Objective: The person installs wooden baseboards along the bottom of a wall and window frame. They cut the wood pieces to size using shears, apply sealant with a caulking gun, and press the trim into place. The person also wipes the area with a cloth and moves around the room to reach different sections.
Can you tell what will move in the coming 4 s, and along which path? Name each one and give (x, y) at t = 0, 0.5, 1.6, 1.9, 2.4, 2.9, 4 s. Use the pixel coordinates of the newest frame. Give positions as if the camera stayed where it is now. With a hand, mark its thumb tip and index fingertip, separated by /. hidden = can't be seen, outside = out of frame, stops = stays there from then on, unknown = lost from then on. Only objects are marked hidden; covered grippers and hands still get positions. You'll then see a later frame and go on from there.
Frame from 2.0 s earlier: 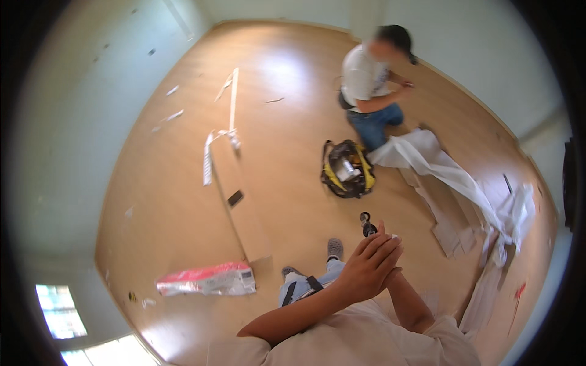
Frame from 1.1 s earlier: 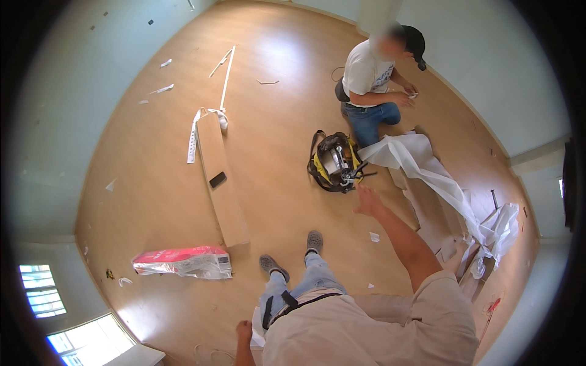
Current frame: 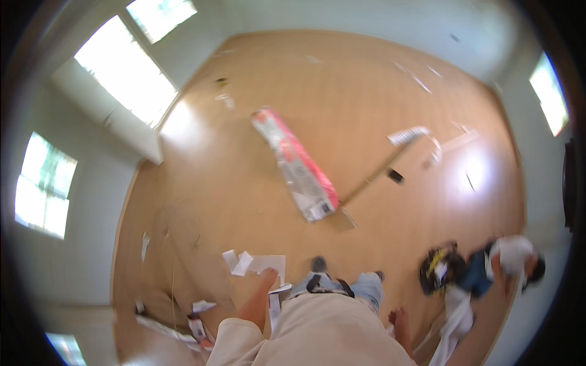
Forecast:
left hand: (273, 274)/(271, 274) (265, 299)/(270, 302) (253, 261)/(257, 261) (186, 198)/(188, 199) (178, 153)/(182, 154) (167, 125)/(169, 128) (152, 92)/(154, 94)
right hand: (395, 309)/(395, 306) (379, 236)/(379, 238) (290, 156)/(289, 154) (261, 142)/(266, 139) (262, 144)/(265, 146) (222, 95)/(227, 94) (151, 84)/(151, 87)

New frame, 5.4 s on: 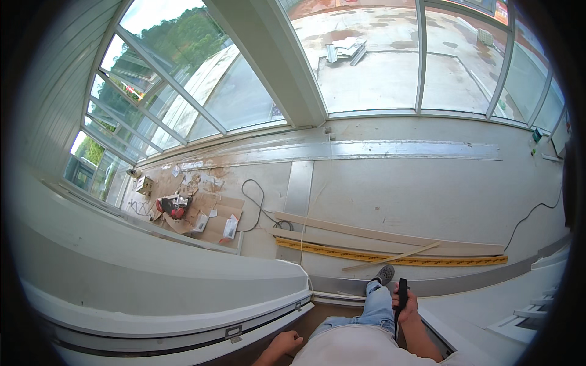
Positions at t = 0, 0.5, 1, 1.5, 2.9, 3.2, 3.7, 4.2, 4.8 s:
small black device with cable: (402, 294) (457, 250) (455, 258) hidden hidden hidden hidden hidden hidden
left hand: (304, 340)/(298, 339) (346, 322)/(340, 324) (400, 168)/(396, 170) (465, 146)/(462, 149) (556, 136)/(556, 145) unknown
right hand: (405, 288)/(398, 284) (461, 241)/(458, 245) (452, 255)/(469, 260) (458, 233)/(466, 247) unknown

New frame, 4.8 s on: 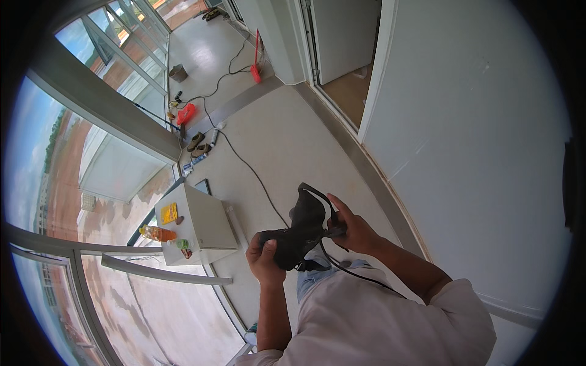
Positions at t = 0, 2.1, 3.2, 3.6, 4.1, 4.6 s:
black waist pouch with straps: (299, 235) (354, 26) outside outside outside outside
small black device with cable: (337, 226) (362, 37) (427, 11) outside outside outside
left hand: (271, 238)/(274, 235) (347, 17)/(348, 18) outside outside outside outside
right hand: (334, 237)/(332, 193) (354, 33)/(364, 34) (423, 10)/(430, 9) outside outside outside

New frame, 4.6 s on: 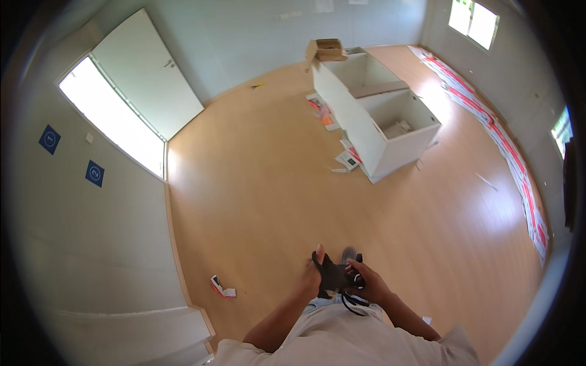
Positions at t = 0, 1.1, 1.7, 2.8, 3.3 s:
black waist pouch with straps: (333, 276) (330, 76) (324, 52) (300, 28) (301, 31)
small black device with cable: (357, 277) (346, 57) (338, 40) (309, 19) (312, 25)
left hand: (317, 246)/(330, 263) (299, 81)/(310, 85) (317, 59)/(317, 59) (298, 32)/(304, 34) (300, 33)/(303, 36)
right hand: (347, 290)/(349, 261) (339, 59)/(338, 53) (332, 40)/(337, 38) (304, 20)/(309, 18) (309, 25)/(312, 24)

